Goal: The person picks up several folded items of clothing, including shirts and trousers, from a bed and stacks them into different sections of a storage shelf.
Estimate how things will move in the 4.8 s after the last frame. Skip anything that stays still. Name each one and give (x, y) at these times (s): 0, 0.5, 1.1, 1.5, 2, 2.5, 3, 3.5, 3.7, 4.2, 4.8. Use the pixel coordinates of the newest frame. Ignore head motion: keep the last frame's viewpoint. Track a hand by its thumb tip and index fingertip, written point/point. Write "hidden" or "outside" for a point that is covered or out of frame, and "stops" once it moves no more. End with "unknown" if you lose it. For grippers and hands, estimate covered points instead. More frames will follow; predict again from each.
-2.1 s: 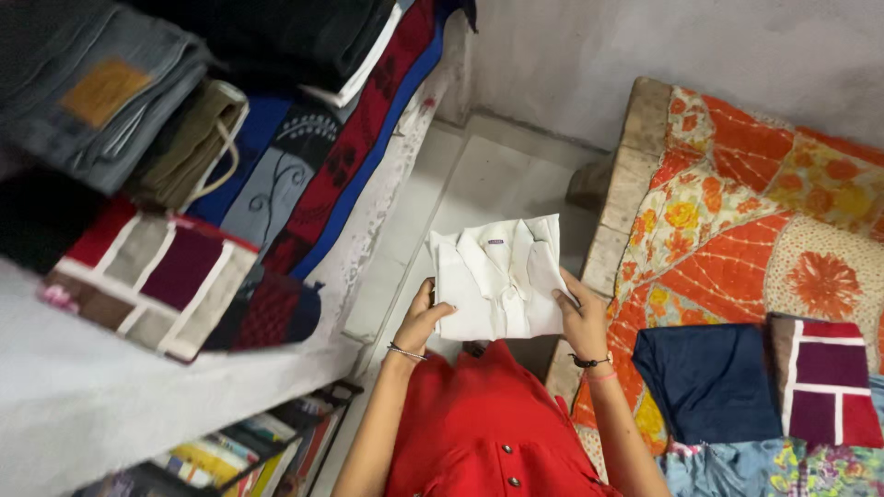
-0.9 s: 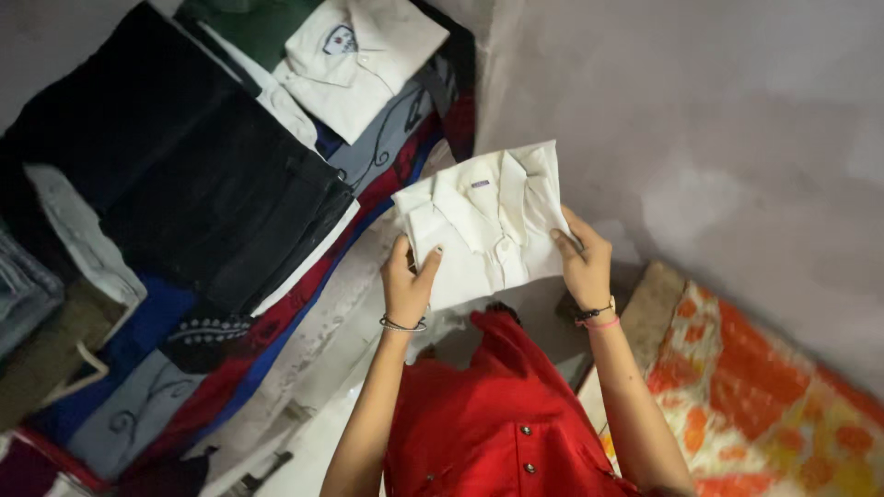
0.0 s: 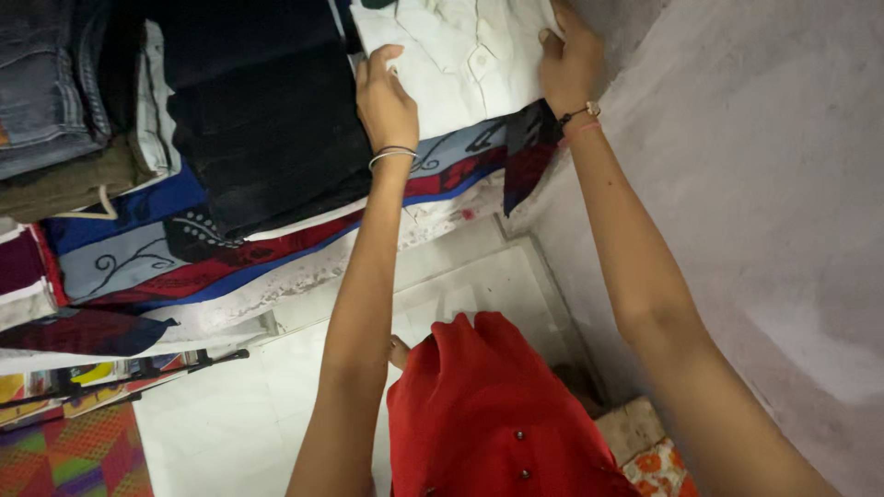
folded white collared shirt: (466, 58) (437, 72) (463, 82) (463, 82) (463, 82) (463, 82) (463, 82) (463, 82) hidden hidden hidden
left hand: (391, 75)/(396, 53) (405, 97)/(395, 64) (452, 122)/(431, 77) (469, 143)/(447, 89) (486, 229)/(477, 179) (429, 349)/(443, 309) (308, 478)/(328, 447) outside outside outside outside
right hand: (546, 36)/outside (485, 68)/(497, 23) (457, 120)/(455, 77) (479, 139)/(488, 86) (484, 218)/(494, 172) (431, 354)/(456, 314) (307, 485)/(338, 462) outside outside outside outside

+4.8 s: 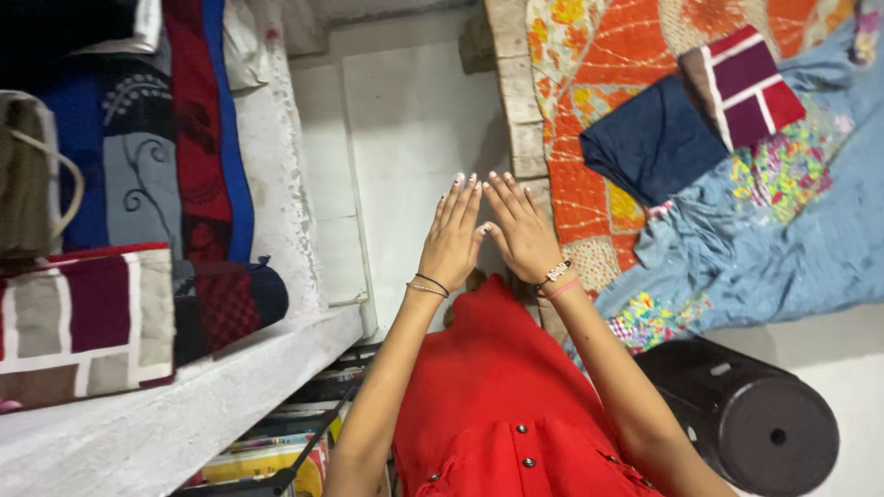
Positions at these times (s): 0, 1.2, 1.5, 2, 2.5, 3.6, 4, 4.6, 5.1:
folded navy blue garment: (653, 141) (653, 141) (653, 141) (653, 141) (653, 141) (633, 132) (631, 157) (604, 176) (596, 166)
left hand: (483, 230)/(476, 186) (683, 293)/(679, 252) (700, 277)/(700, 235) (698, 216)/(692, 178) (632, 168)/(605, 166) (619, 165)/(593, 173) (613, 186)/(591, 174) (577, 200)/(576, 197) (583, 190)/(553, 198)
right hand: (489, 226)/(488, 183) (691, 292)/(687, 251) (706, 272)/(707, 233) (702, 215)/(697, 181) (687, 142)/(683, 113) (687, 121)/(674, 127) (683, 150)/(670, 144) (670, 154)/(653, 161) (643, 144)/(644, 142)

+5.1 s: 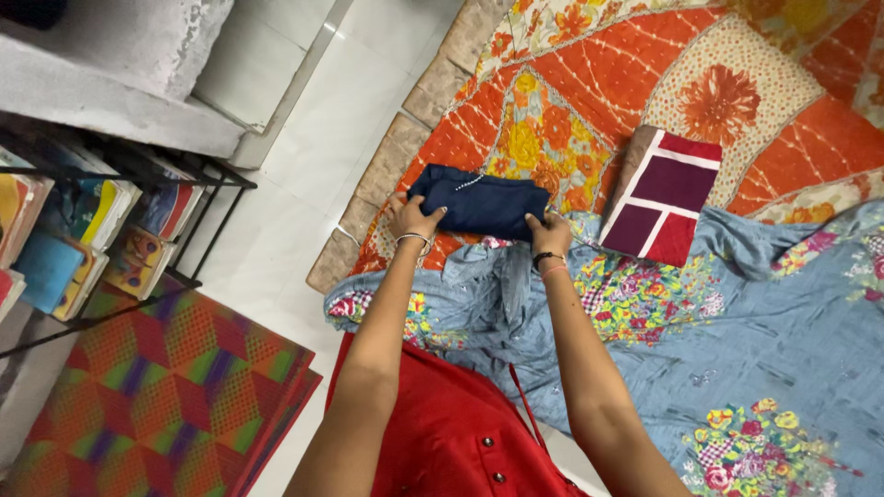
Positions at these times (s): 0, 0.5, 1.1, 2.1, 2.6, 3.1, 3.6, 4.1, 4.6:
folded navy blue garment: (481, 202) (491, 207) (457, 231) (271, 98) outside outside outside outside outside
left hand: (444, 213)/(420, 199) (450, 203)/(428, 201) (407, 216)/(402, 231) (158, 103)/(157, 116) outside outside outside outside outside
right hand: (527, 215)/(534, 215) (529, 200)/(548, 209) (497, 217)/(501, 223) (296, 64)/(308, 73) outside outside outside outside outside

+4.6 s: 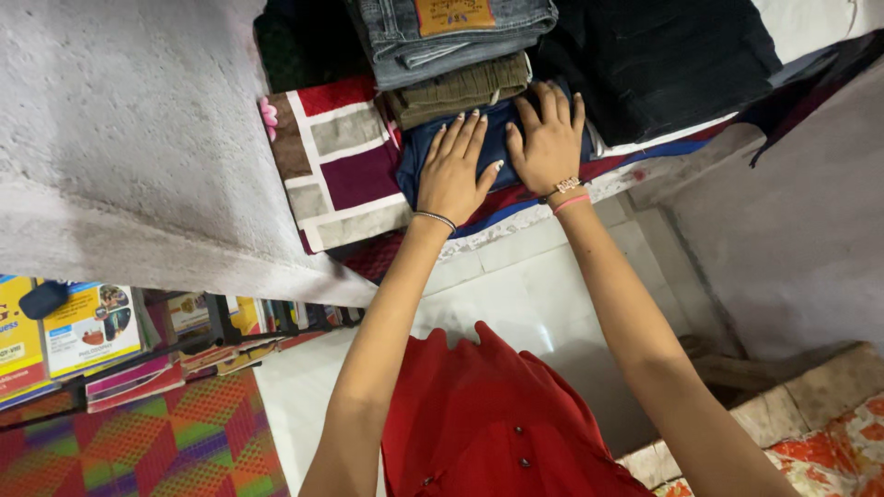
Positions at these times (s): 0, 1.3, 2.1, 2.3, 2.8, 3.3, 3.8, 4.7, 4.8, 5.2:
left hand: (498, 165)/(482, 116) (447, 300)/(455, 257) (379, 483)/(414, 453) outside outside outside outside outside outside outside
right hand: (508, 128)/(519, 99) (450, 303)/(462, 259) (382, 482)/(421, 460) outside outside outside outside outside outside outside

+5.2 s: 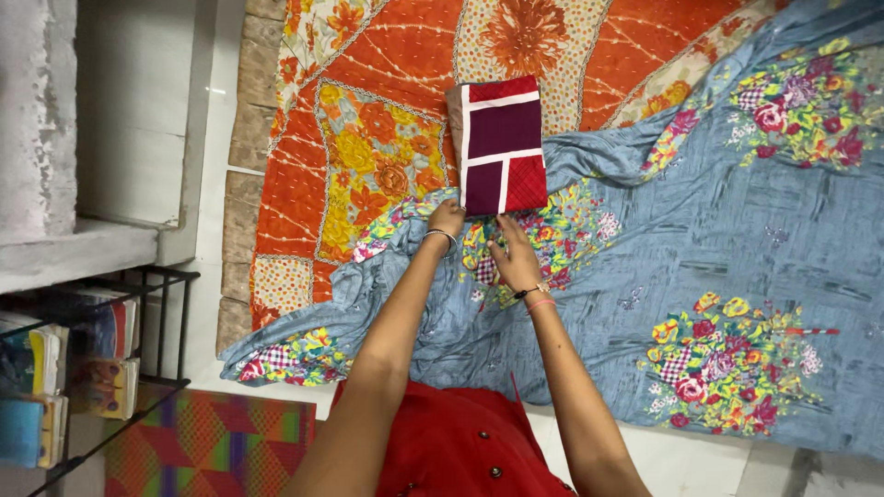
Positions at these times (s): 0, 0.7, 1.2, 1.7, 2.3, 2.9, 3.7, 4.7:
folded red and purple block-patterned cloth: (497, 145) (511, 161) (462, 258) (398, 309) (238, 350) (84, 359) outside outside
left hand: (466, 203)/(460, 197) (475, 202)/(485, 210) (351, 234)/(404, 225) (347, 322)/(331, 295) (191, 397)/(170, 377) (57, 423)/(39, 406) outside outside
right hand: (489, 244)/(500, 217) (518, 199)/(524, 186) (502, 289)/(500, 261) (446, 319)/(440, 295) (286, 330)/(272, 306) (121, 329)/(100, 308) outside unknown

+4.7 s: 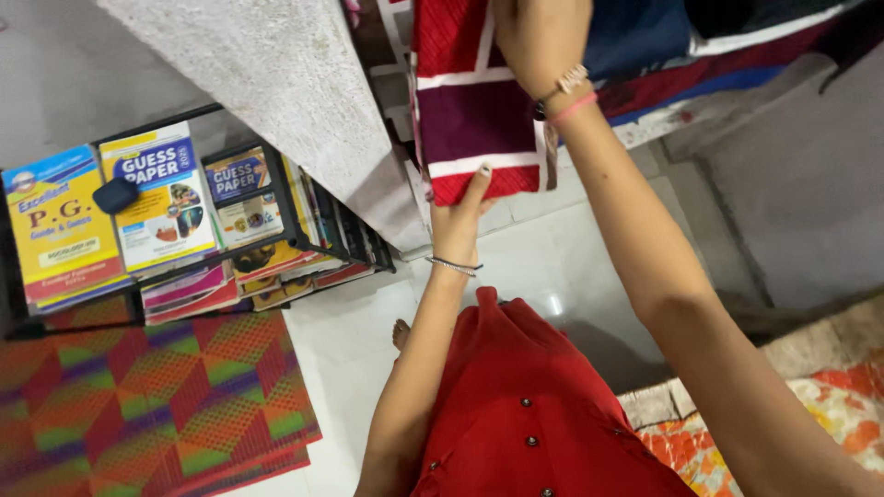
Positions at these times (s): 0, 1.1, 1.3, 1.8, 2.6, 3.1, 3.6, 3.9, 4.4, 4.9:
folded red and purple block-patterned cloth: (481, 99) (434, 43) (426, 39) (466, 132) (466, 132) (466, 132) (466, 132) (466, 132) (466, 132) hidden
left hand: (484, 174)/(478, 158) (470, 126)/(478, 133) (466, 86)/(461, 68) (502, 4)/outside (519, 193)/(505, 137) (521, 311)/(527, 262) (483, 441)/(511, 398) outside/(477, 480) outside outside

